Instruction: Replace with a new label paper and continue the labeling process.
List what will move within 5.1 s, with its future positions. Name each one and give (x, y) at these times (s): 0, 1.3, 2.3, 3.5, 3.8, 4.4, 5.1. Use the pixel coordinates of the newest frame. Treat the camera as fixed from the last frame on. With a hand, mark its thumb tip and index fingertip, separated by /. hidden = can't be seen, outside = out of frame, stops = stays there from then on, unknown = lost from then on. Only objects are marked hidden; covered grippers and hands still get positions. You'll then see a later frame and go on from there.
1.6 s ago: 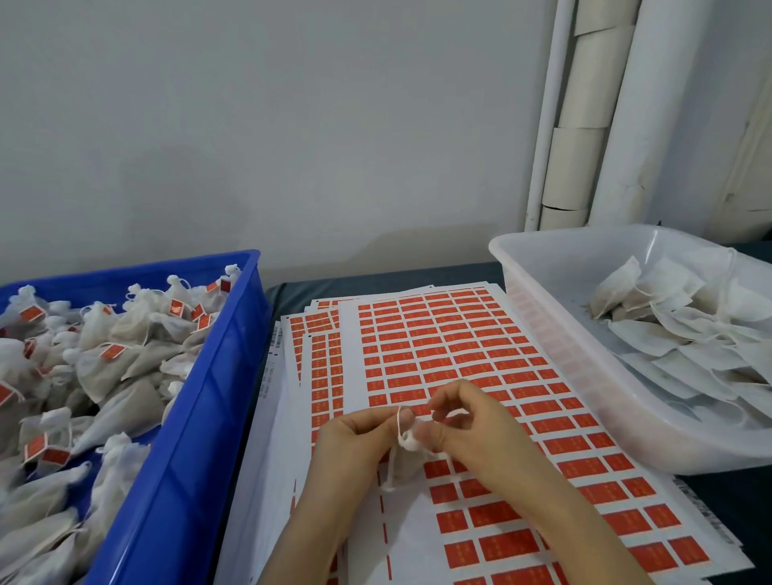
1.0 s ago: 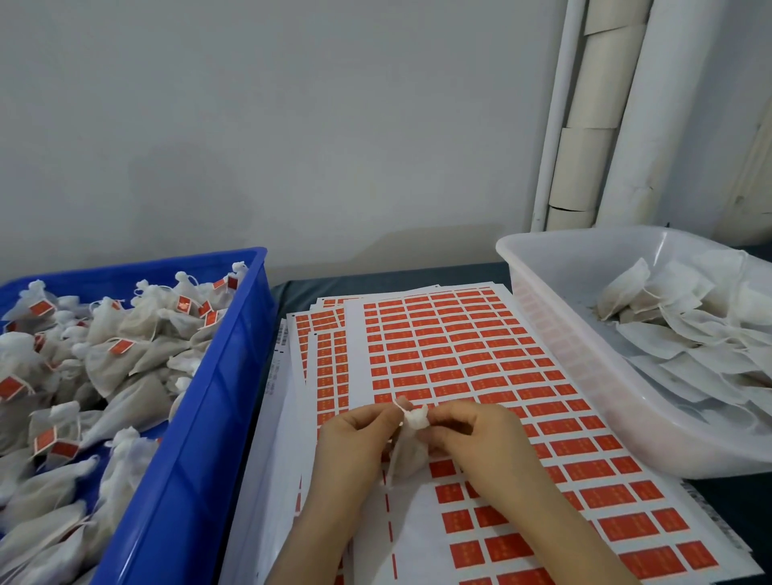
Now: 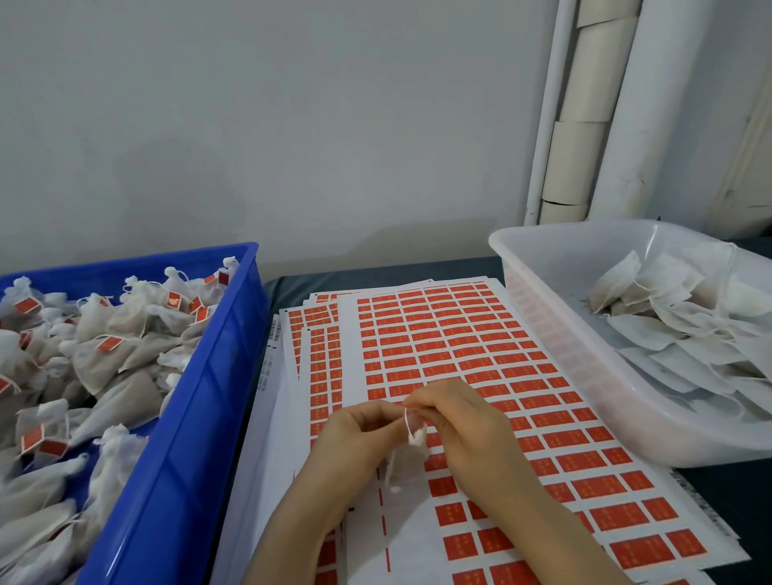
white drawstring tea bag: (408, 461) (409, 468) (421, 470) (431, 498) (454, 510) (261, 426) (265, 427)
left hand: (416, 407)/(426, 413) (403, 395)/(418, 392) (448, 423)/(443, 393) (428, 405)/(462, 424) (431, 406)/(441, 416) (315, 387)/(313, 392) (371, 419)/(329, 405)
right hand: (416, 411)/(397, 404) (404, 406)/(396, 409) (445, 383)/(426, 389) (460, 362)/(460, 387) (424, 378)/(415, 385) (365, 464)/(395, 385) (381, 449)/(396, 381)

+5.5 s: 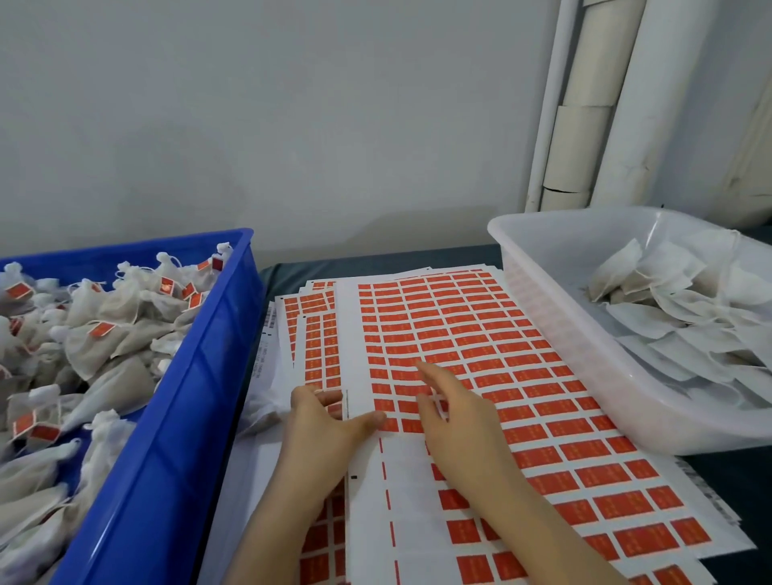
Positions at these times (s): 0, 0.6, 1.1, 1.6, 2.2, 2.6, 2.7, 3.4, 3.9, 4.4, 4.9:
white drawstring tea bag: (261, 413) (280, 421) (298, 426) (297, 427) hidden hidden hidden hidden (362, 419) (389, 457) (386, 465)
red sticker label: (405, 425) (406, 389) (412, 394) (410, 389) (458, 373) (440, 346) (435, 351) (418, 362) (425, 359) (461, 340) (408, 381)
left hand: (383, 407)/(341, 385) (387, 389)/(360, 375) (392, 393)/(372, 388) (382, 377)/(362, 383) (268, 376)/(292, 401) (339, 354)/(384, 373) (373, 368)/(413, 401) (417, 396)/(420, 379) (414, 390)/(416, 378) (397, 373)/(401, 376) (390, 373)/(400, 372)
right hand: (410, 389)/(415, 350) (388, 394)/(388, 368) (396, 390)/(393, 402) (407, 375)/(406, 387) (470, 355)/(458, 355) (428, 359)/(424, 356) (420, 365)/(412, 361) (403, 373)/(396, 360) (403, 374)/(403, 378) (451, 354)/(455, 329) (411, 374)/(394, 360)

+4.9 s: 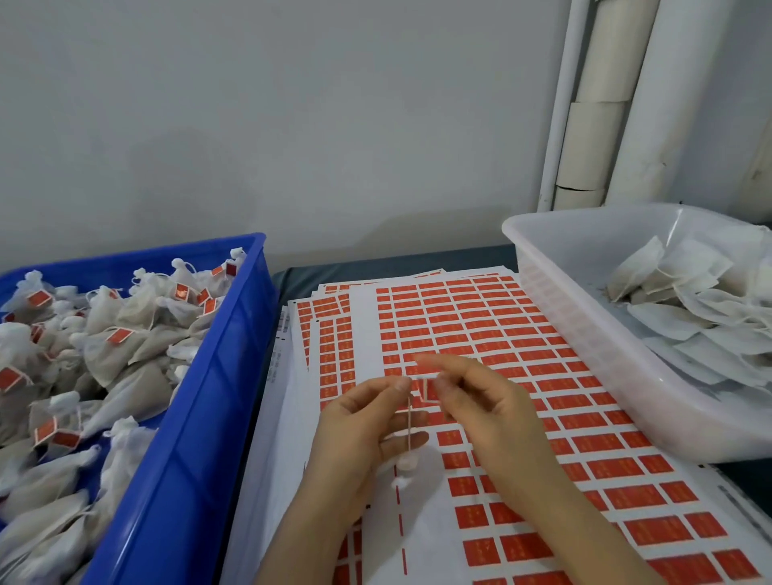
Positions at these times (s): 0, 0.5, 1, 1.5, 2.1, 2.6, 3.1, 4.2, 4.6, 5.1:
white drawstring tea bag: (405, 473) (404, 476) (408, 478) (408, 461) (399, 447) (402, 449) (403, 459) (403, 458) (399, 451) (394, 442)
red sticker label: (427, 386) (413, 400) (414, 402) (409, 385) (412, 375) (421, 376) (420, 384) (406, 399) (412, 395) (402, 406)
left hand: (408, 379)/(417, 377) (405, 379)/(421, 371) (409, 385)/(425, 374) (417, 383)/(399, 354) (407, 384)/(403, 373) (414, 386)/(416, 371) (409, 381)/(420, 380) (389, 378)/(402, 384) (399, 383)/(404, 384) (385, 390)/(398, 394)
right hand: (431, 379)/(414, 365) (408, 396)/(422, 347) (404, 396)/(417, 356) (419, 384)/(421, 386) (416, 381)/(418, 380) (422, 381)/(434, 379) (426, 376)/(433, 370) (423, 380)/(417, 380) (406, 398)/(414, 405) (379, 422)/(386, 406)

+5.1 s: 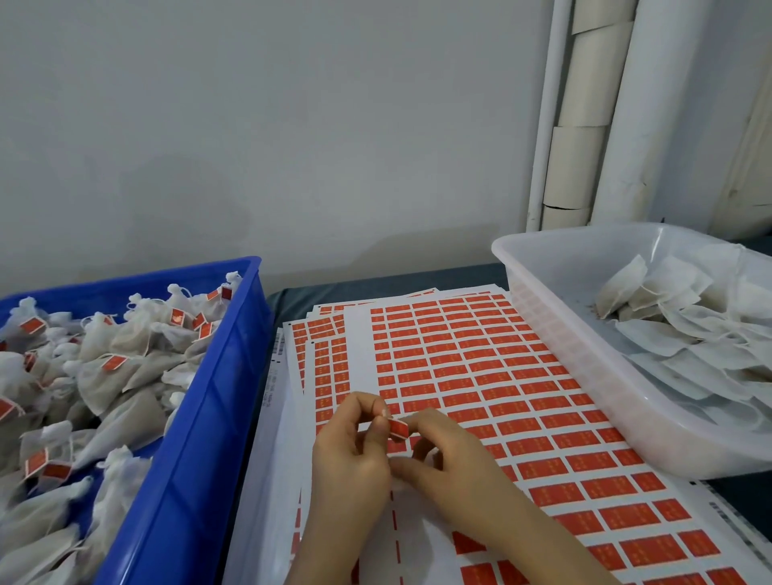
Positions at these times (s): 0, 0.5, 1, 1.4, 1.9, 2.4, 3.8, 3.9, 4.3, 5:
white drawstring tea bag: (389, 467) (384, 458) (417, 434) (271, 386) hidden hidden hidden hidden hidden hidden
red sticker label: (397, 429) (376, 410) hidden hidden hidden hidden hidden hidden hidden hidden
white drawstring tea bag: (667, 376) (667, 376) (667, 376) (667, 376) (667, 376) (667, 376) (652, 355) (632, 342) (480, 353) (420, 410)
left hand: (380, 413)/(392, 417) (358, 394)/(362, 397) (443, 419)/(430, 382) (269, 371)/(271, 365) (192, 448)/(130, 483) (422, 435)/(395, 397) (411, 434)/(393, 402) (415, 430)/(394, 400) (408, 402)/(390, 385) (399, 375)/(399, 386)
right hand: (374, 447)/(381, 430) (394, 425)/(390, 423) (425, 396)/(422, 391) (438, 386)/(424, 392) (432, 397)/(421, 396) (461, 374)/(439, 404) (637, 319)/(643, 331) (627, 296)/(641, 322) (525, 286)/(514, 316) (450, 370)/(464, 357)

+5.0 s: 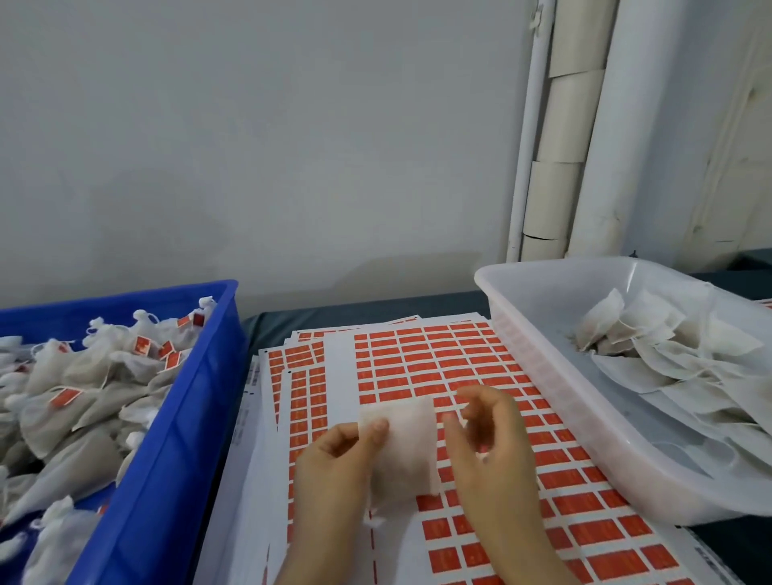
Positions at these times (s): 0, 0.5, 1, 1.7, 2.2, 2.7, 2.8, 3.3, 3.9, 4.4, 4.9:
white drawstring tea bag: (402, 451) (400, 487) (408, 475) (411, 487) (413, 486) (406, 475) (406, 472) (415, 474) (425, 476) (380, 446) (385, 434)
left hand: (380, 413)/(379, 425) (410, 440)/(413, 411) (428, 433)/(365, 361) (422, 436)/(420, 424) (420, 435)/(425, 437) (458, 463)/(432, 445) (449, 455)/(423, 432) (441, 450)/(455, 462) (435, 464)/(434, 469) (381, 439)/(359, 452) (374, 419)/(402, 441)
right hand: (433, 410)/(447, 397) (374, 450)/(383, 430) (403, 431)/(407, 436) (432, 421)/(432, 443) (441, 423)/(435, 438) (456, 407)/(458, 435) (463, 404)/(471, 425) (485, 399)/(481, 433) (509, 394)/(512, 427) (397, 456)/(403, 467) (396, 449)/(401, 460)

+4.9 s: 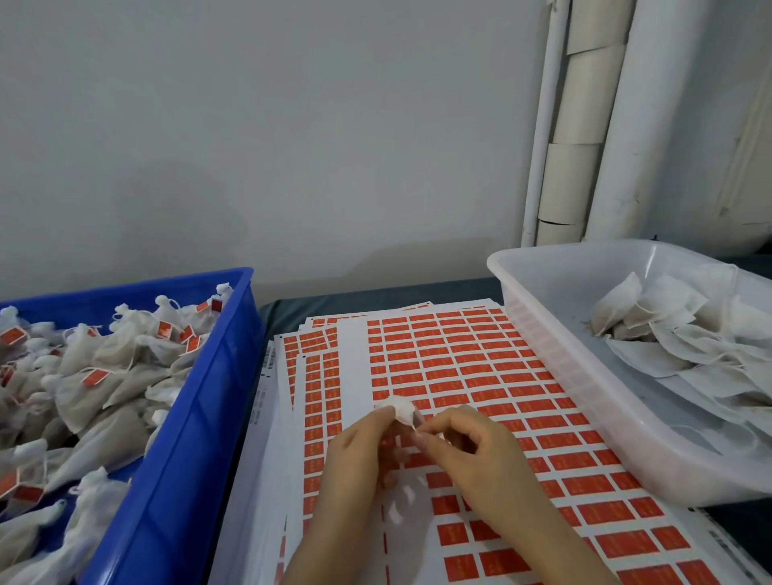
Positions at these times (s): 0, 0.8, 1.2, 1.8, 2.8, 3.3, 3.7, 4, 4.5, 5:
white drawstring tea bag: (397, 414) (377, 423) (414, 435) (394, 428) (391, 428) (389, 427) (409, 448) (417, 459) (416, 446) (395, 467)
left hand: (386, 399)/(414, 421) (393, 417)/(392, 422) (415, 433)/(418, 434) (410, 435)/(379, 392) (381, 407)/(377, 412) (392, 401)/(409, 409) (403, 416)/(418, 428) (418, 424)/(427, 429) (418, 415)/(430, 417) (364, 393)/(378, 391)
right hand: (408, 428)/(413, 438) (410, 439)/(417, 450) (411, 451)/(407, 466) (399, 446)/(407, 457) (398, 464)/(395, 452) (399, 442)/(400, 444) (422, 423)/(416, 426) (435, 415)/(420, 424) (419, 428)/(415, 400) (383, 454)/(393, 430)

